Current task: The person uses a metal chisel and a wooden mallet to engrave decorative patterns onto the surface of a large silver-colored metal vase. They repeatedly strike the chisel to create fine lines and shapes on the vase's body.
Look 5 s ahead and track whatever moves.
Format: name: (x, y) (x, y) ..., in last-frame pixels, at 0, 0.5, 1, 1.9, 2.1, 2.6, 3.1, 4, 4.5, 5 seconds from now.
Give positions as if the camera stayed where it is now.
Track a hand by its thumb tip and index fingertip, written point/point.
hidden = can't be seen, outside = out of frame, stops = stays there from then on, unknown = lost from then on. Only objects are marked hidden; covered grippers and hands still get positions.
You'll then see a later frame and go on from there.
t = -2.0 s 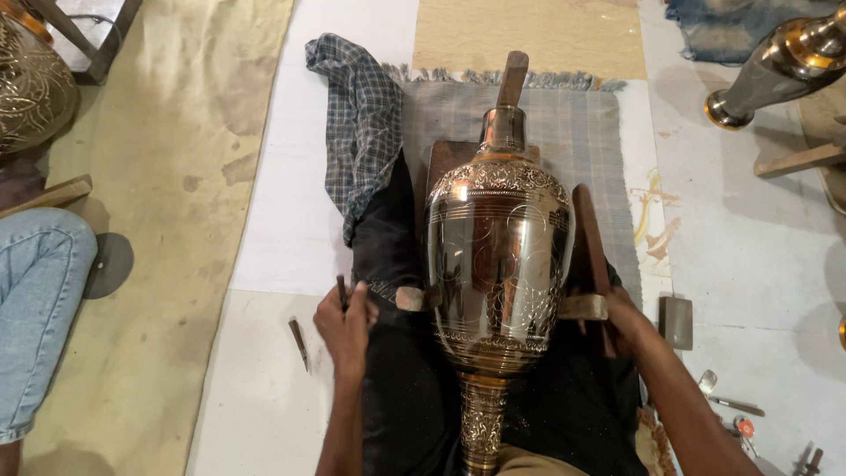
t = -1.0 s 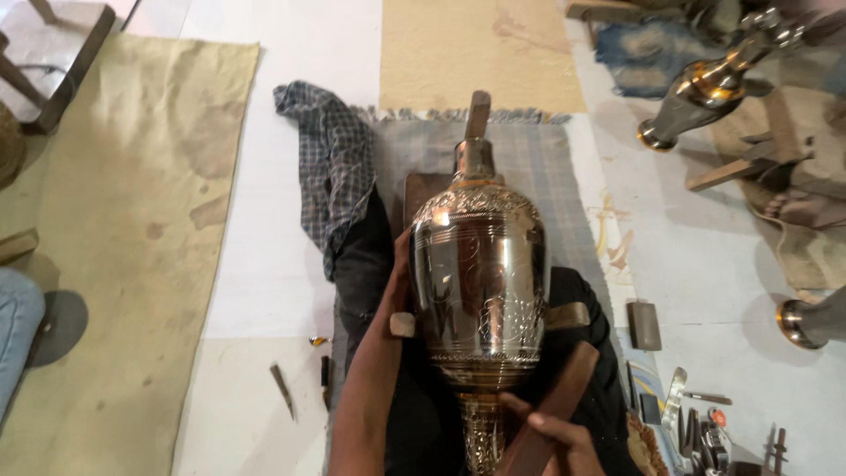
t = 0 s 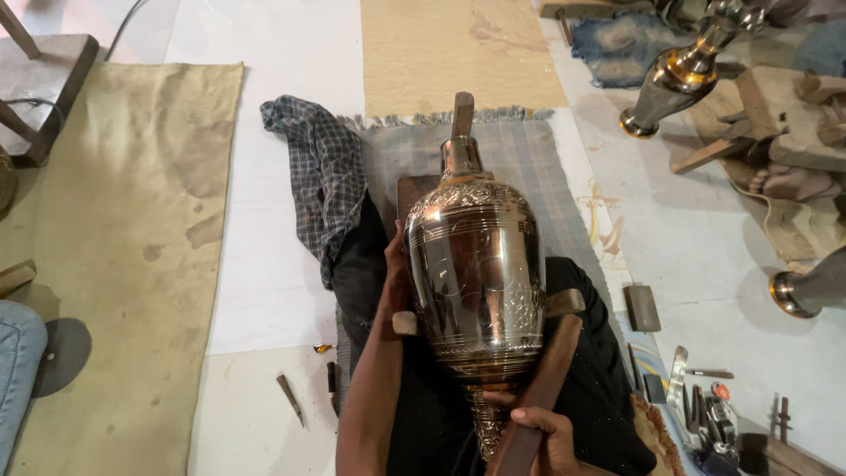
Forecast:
large engraved silver metal vase: (476, 282) (478, 298) (471, 311) (457, 287) stops
wooden stick mallet: (542, 390) (556, 411) (540, 422) (545, 332) (517, 315) (455, 308) (462, 305) (570, 376) (559, 398) (506, 336)
small metal chisel: hidden hidden hidden (460, 318) (461, 324) hidden hidden (523, 344) (517, 342) hidden
left hand: (396, 221)/(424, 226) (396, 238)/(412, 244) (379, 247)/(401, 246) (462, 323)/(451, 301) (458, 330)/(452, 308) (452, 340)/(446, 318) (457, 340)/(456, 323) (481, 338)/(521, 337) (487, 332)/(541, 335) (470, 330)/(497, 314)
right hand: (521, 409)/(491, 398) (533, 440)/(528, 409) (528, 446)/(507, 446) (529, 391)/(538, 374) (529, 375)/(538, 352) (550, 336)/(531, 294) (555, 315)/(535, 281) (569, 422)/(579, 404) (564, 427)/(578, 418) (591, 376)/(581, 347)

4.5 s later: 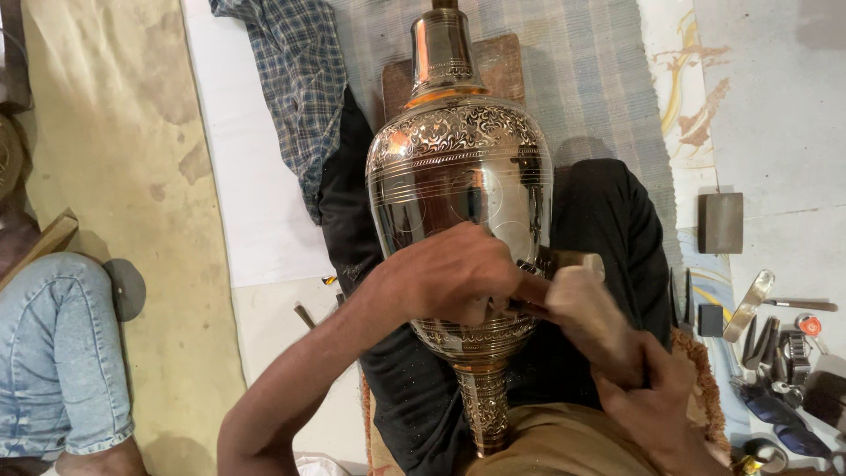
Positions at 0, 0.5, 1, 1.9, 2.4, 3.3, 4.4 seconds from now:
wooden stick mallet: (598, 327) (528, 273) (463, 274) (664, 315) (607, 275) (528, 253) (460, 245)
small metal chisel: (529, 308) hidden hidden (559, 283) (559, 273) hidden (461, 292)
left hand: (492, 291)/(562, 302) (467, 293)/(502, 276) (447, 297)/(441, 287) (500, 281)/(578, 272) (511, 288)/(578, 266) (485, 294)/(508, 270) (453, 296)/(451, 276)
right hand: (599, 359)/(617, 352) (636, 328)/(629, 291) (595, 314)/(587, 279) (600, 352)/(617, 341) (611, 338)/(628, 324) (621, 315)/(616, 274) (549, 302)/(537, 254)

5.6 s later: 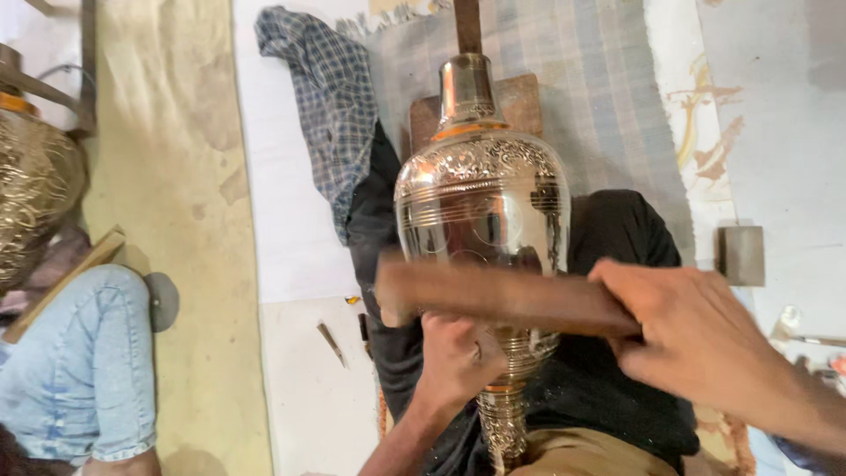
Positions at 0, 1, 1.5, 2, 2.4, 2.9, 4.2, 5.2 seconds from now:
wooden stick mallet: (509, 296) (622, 331) (619, 299) (594, 328) (575, 298) (534, 271) (440, 286) (446, 324)
small metal chisel: hidden (550, 336) (533, 312) (525, 322) (511, 313) (495, 302) hidden hidden
left hand: (489, 331)/(505, 307) (503, 326)/(557, 323) (495, 328)/(545, 303) (491, 328)/(551, 311) (488, 324)/(534, 303) (468, 327)/(488, 308) (450, 321)/(435, 310) (488, 332)/(482, 308)
right hand: (609, 337)/(609, 296) (616, 380)/(627, 364) (595, 377)/(609, 347) (613, 375)/(632, 345) (615, 362)/(614, 329) (617, 346)/(617, 313) (557, 327)/(544, 299) (591, 336)/(575, 285)

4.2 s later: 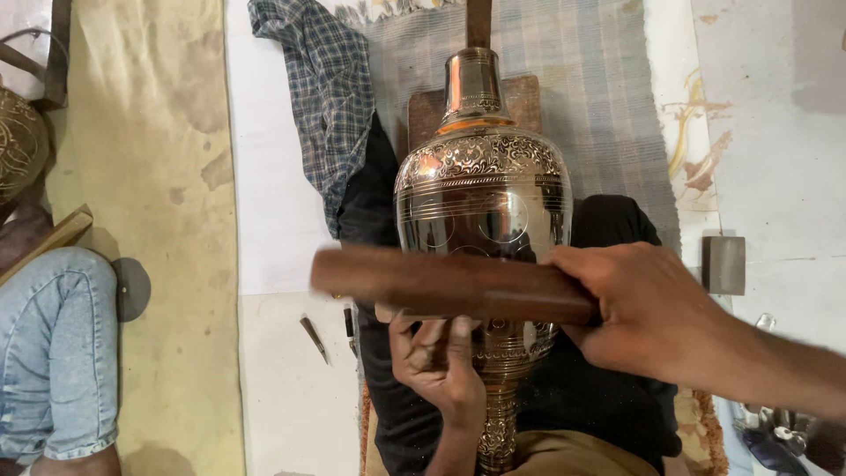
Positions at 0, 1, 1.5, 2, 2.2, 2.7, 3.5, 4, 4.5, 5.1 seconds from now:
wooden stick mallet: (453, 286) (463, 324) (473, 311) (568, 271) (573, 299) (654, 351) (635, 360) (619, 308) (606, 321) (626, 301)
small metal chisel: hidden hidden hidden hidden hidden (566, 336) (565, 332) (554, 310) (543, 316) (538, 314)
left hand: (461, 321)/(446, 309) (497, 335)/(493, 311) (493, 324)/(503, 308) (507, 336)/(530, 305) (510, 342)/(539, 309) (504, 325)/(572, 320) (517, 316)/(571, 322) (504, 327)/(542, 305) (510, 326)/(557, 299) (486, 322)/(542, 305)
right hand: (571, 333)/(558, 305) (608, 343)/(594, 292) (612, 334)/(596, 289) (625, 359)/(625, 323) (630, 364)/(639, 331) (612, 392)/(635, 382) (604, 394)/(622, 384) (640, 386)/(645, 352) (595, 380)/(619, 367) (618, 362)/(635, 339)

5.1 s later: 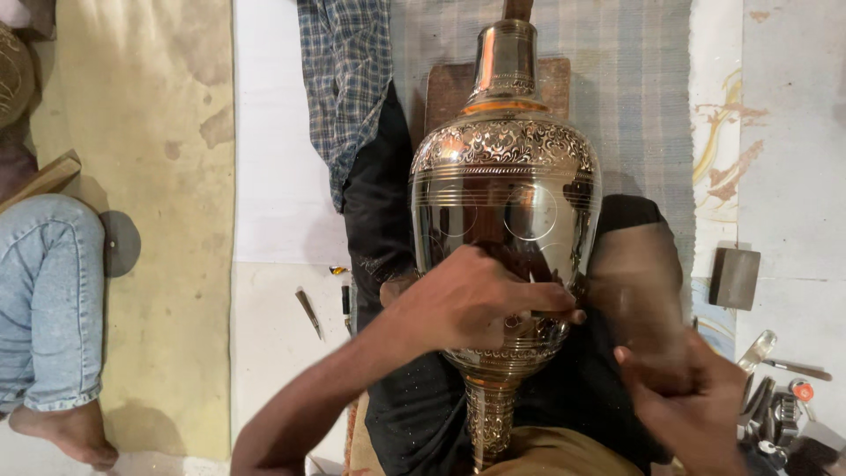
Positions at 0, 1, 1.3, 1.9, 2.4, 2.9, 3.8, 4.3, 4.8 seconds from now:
wooden stick mallet: (642, 307) (451, 284) (434, 288) (408, 299) (518, 224) (618, 307) (647, 372) (643, 316) (534, 293)
small metal chisel: (558, 315) hidden hidden hidden (469, 287) (554, 292) (581, 342) (569, 316) (557, 309)
left hand: (501, 317)/(564, 306) (473, 319)/(483, 295) (471, 308)/(475, 302) (476, 325)/(481, 298) (486, 296)/(493, 296) (506, 315)/(553, 274) (521, 313)/(595, 331) (500, 316)/(566, 305) (484, 317)/(501, 293)
right hand: (625, 367)/(647, 346) (643, 320)/(632, 281) (609, 324)/(588, 281) (583, 316)/(581, 269) (593, 316)/(596, 291) (591, 389)/(611, 362) (592, 391)/(610, 382) (641, 389)/(655, 363) (669, 343)/(650, 313)

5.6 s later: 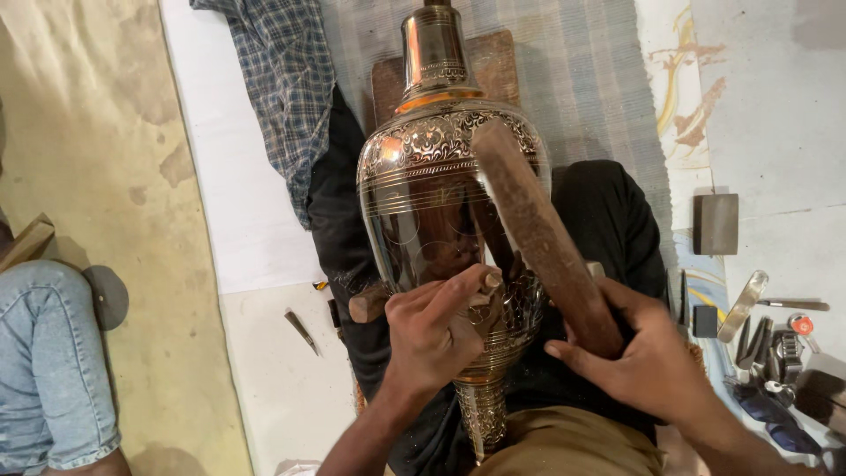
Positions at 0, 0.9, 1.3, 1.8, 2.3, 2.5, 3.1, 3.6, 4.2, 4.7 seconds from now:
wooden stick mallet: (547, 238) (535, 271) (627, 286) (595, 303) (666, 350) (677, 341) (526, 256) (434, 276) (597, 262) (688, 279)
small metal chisel: (488, 284) (486, 276) (485, 271) (545, 293) (546, 313) (546, 307) hidden hidden (523, 278) (519, 286)
left hand: (452, 307)/(482, 262) (466, 319)/(498, 288) (476, 283)/(510, 260) (477, 271)/(560, 277) (503, 284)/(565, 300) (493, 283)/(565, 296) (452, 289)/(475, 262) (442, 297)/(440, 276) (460, 289)/(520, 263) (464, 291)/(530, 277)
right hand: (557, 355)/(569, 313) (615, 357)/(624, 306) (587, 367)/(603, 346) (570, 369)/(584, 349) (582, 358)/(596, 362) (592, 362)/(607, 356) (682, 317)/(651, 271) (615, 294)/(599, 255) (610, 349)/(622, 320) (613, 336)/(624, 321)

